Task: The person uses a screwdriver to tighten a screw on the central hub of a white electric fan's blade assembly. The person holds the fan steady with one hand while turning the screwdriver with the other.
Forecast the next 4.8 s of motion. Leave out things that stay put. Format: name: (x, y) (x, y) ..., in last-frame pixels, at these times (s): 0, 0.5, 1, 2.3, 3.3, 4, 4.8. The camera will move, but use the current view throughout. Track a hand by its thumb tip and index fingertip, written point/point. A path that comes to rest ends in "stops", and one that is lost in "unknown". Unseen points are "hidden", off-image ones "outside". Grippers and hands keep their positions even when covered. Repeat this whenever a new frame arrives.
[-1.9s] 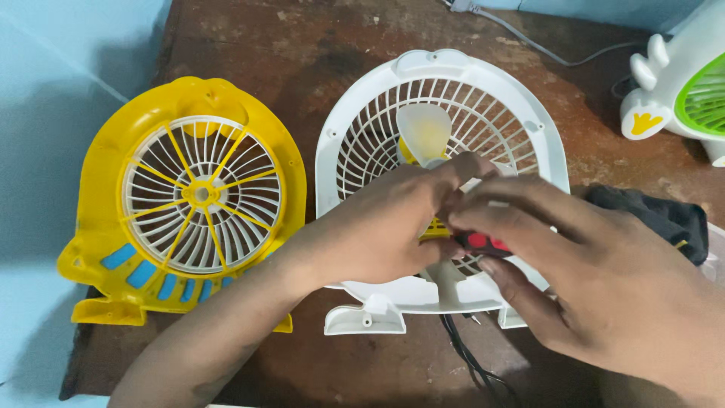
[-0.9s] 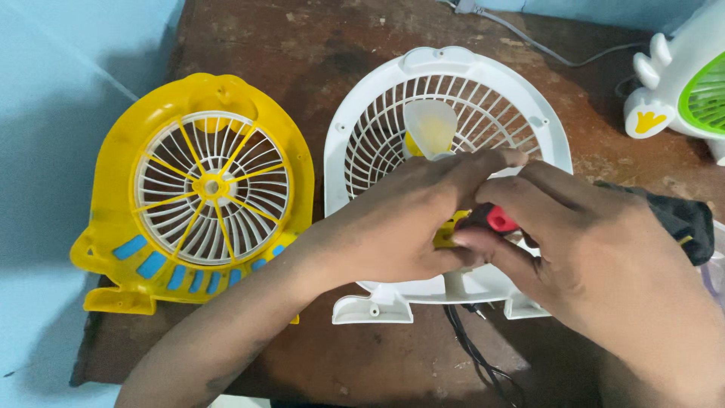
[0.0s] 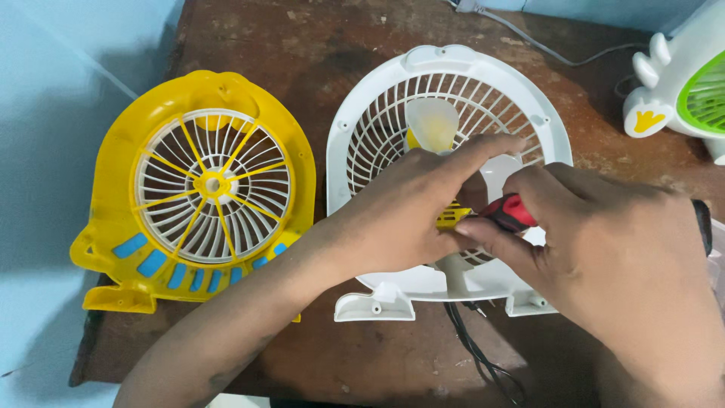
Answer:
red and black screwdriver: (507, 212) (493, 233) (483, 240) (500, 206) (503, 219) (490, 224) (501, 226)
left hand: (478, 244)/(525, 141) (474, 252)/(529, 146) (453, 251)/(521, 157) (461, 242)/(512, 138) (481, 243)/(532, 132) (465, 251)/(521, 143) (474, 244)/(526, 136)
right hand: (485, 239)/(532, 207) (477, 256)/(492, 218) (498, 268)/(480, 226) (498, 260)/(477, 208) (484, 258)/(489, 194) (489, 253)/(486, 205) (485, 259)/(484, 202)

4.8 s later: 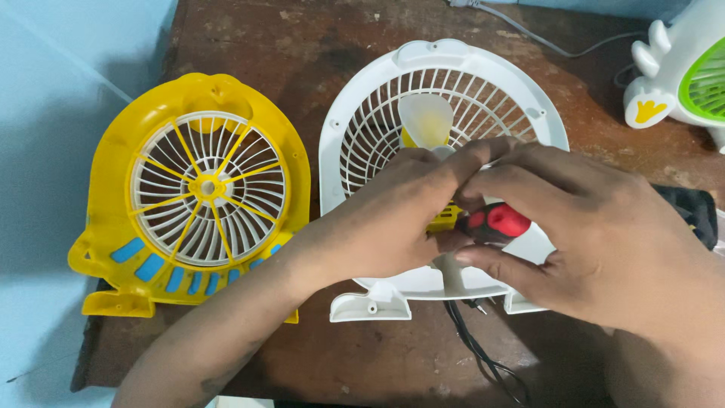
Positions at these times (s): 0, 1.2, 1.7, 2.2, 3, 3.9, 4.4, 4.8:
red and black screwdriver: (494, 222) (492, 211) (478, 234) (481, 228) (466, 231) (485, 216) (493, 217) (483, 225)
left hand: (468, 241)/(516, 130) (437, 288)/(476, 210) (441, 289)/(479, 200) (441, 287)/(472, 212) (444, 289)/(481, 201) (441, 290)/(478, 187) (441, 280)/(488, 184) (442, 284)/(478, 200)
right hand: (479, 256)/(477, 199) (477, 236)/(502, 172) (482, 259)/(507, 215) (518, 250)/(478, 207) (523, 253)/(460, 208) (495, 239)/(481, 211) (512, 244)/(513, 187) (502, 251)/(511, 211)

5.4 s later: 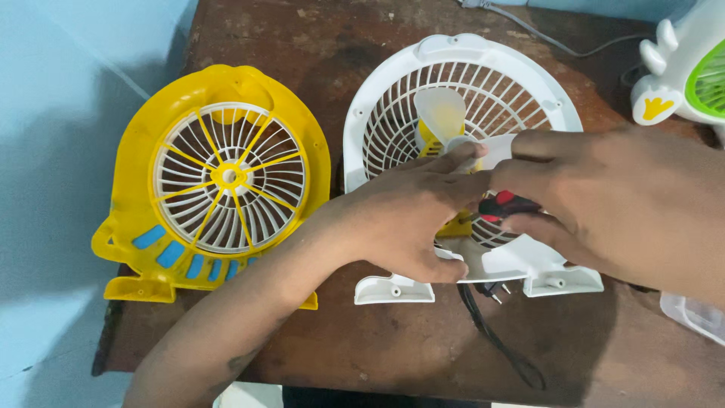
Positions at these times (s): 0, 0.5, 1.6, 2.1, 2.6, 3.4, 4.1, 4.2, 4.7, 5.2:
red and black screwdriver: (503, 205) (492, 214) (495, 205) (495, 207) (498, 203) (499, 202) (502, 203) (499, 214) (493, 208) (576, 156)
left hand: (454, 269)/(484, 187) (453, 271)/(486, 193) (457, 268)/(489, 187) (460, 271)/(482, 192) (457, 270)/(486, 181) (457, 268)/(479, 198) (472, 243)/(484, 197) (466, 242)/(480, 198) (457, 234)/(508, 125) (372, 108)/(361, 85)
right hand: (510, 235)/(501, 193) (518, 239)/(488, 203) (485, 231)/(524, 197) (485, 237)/(498, 187) (494, 240)/(485, 196) (476, 226)/(499, 188) (471, 239)/(483, 191) (460, 243)/(476, 190) (464, 244)/(472, 194) (517, 157)/(547, 152)

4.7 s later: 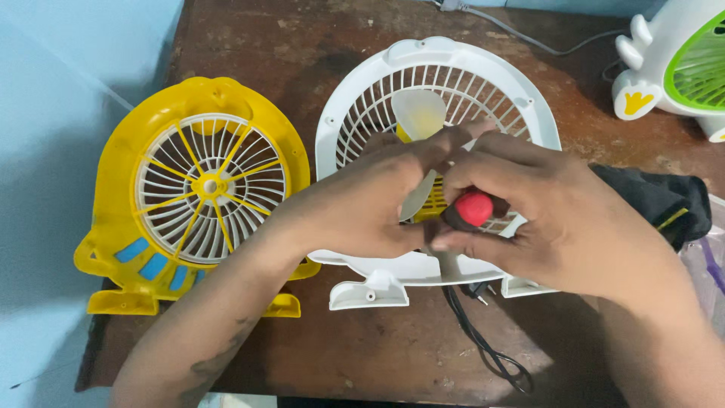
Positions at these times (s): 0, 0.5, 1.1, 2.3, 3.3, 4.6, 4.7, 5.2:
red and black screwdriver: (469, 211) (547, 157) (571, 253) (496, 268) (526, 235) (546, 161) stops
white fan housing with blades: (437, 165) (442, 168) (474, 125) (465, 113) (430, 119) (451, 146) stops
left hand: (437, 238)/(481, 128) (357, 117)/(346, 95) (358, 84)/(336, 51) (432, 219)/(434, 169) (438, 218)/(431, 194) (422, 241)/(421, 172) (420, 241)/(425, 174) (431, 245)/(423, 213)
right hand: (442, 248)/(449, 197) (489, 160)/(519, 154) (537, 246)/(565, 227) (476, 258)/(484, 236) (495, 242)/(502, 215) (506, 182)/(522, 155) (512, 172)/(529, 147) (519, 167)/(536, 145)

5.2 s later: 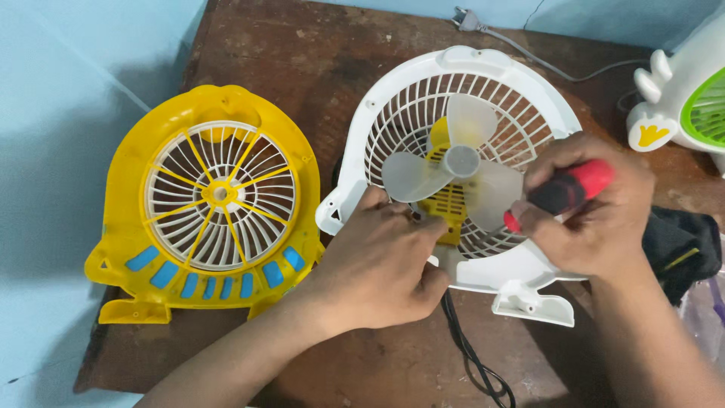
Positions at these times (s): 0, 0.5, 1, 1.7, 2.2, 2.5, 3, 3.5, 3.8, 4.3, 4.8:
red and black screwdriver: (555, 195) (529, 199) (493, 203) (504, 195) (491, 202) (504, 187) (499, 202) (483, 190) (488, 193) (490, 194) (495, 191)
left hand: (433, 271)/(426, 238) (440, 269)/(410, 263) (436, 267)/(405, 255) (453, 239)/(437, 221) (471, 223)/(495, 144) (496, 216)/(503, 131) (474, 230)/(509, 131) (470, 220)/(509, 111) (482, 230)/(510, 107) (476, 224)/(508, 107) (475, 222)/(504, 113)
right hand: (524, 201)/(542, 181) (496, 204)/(519, 182) (472, 229)/(479, 194) (460, 218)/(487, 195) (513, 217)/(492, 182) (495, 213)/(498, 160) (500, 227)/(487, 169) (488, 231)/(478, 162) (484, 226)/(492, 177) (506, 216)/(489, 170) (492, 240)/(481, 167)

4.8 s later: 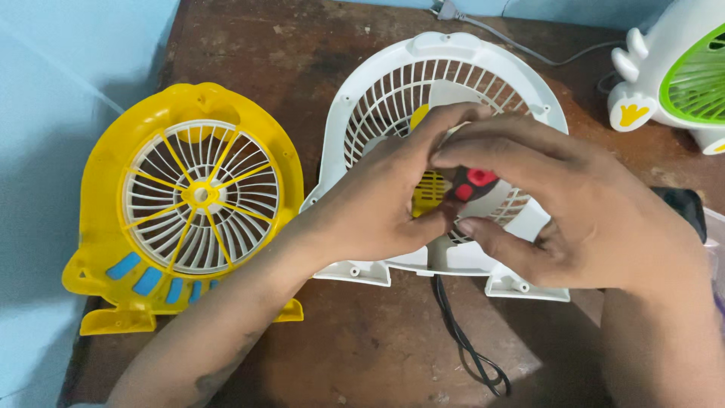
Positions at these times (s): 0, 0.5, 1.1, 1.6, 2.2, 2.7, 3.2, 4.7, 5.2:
red and black screwdriver: (473, 182) (476, 183) (478, 199) (479, 200) (468, 191) (485, 189) (473, 188) (481, 188) (482, 193)
left hand: (458, 215)/(478, 104) (461, 221)/(486, 107) (424, 216)/(471, 170) (425, 221)/(465, 175) (461, 223)/(477, 144) (475, 219)/(490, 124) (465, 230)/(492, 130) (466, 225)/(488, 115) (458, 229)/(491, 109)
right hand: (474, 232)/(458, 160) (473, 226)/(460, 158) (483, 222)/(465, 175) (485, 223)/(473, 177) (462, 236)/(450, 164) (470, 216)/(479, 169) (477, 214)/(459, 168) (463, 218)/(482, 163) (463, 216)/(469, 169)

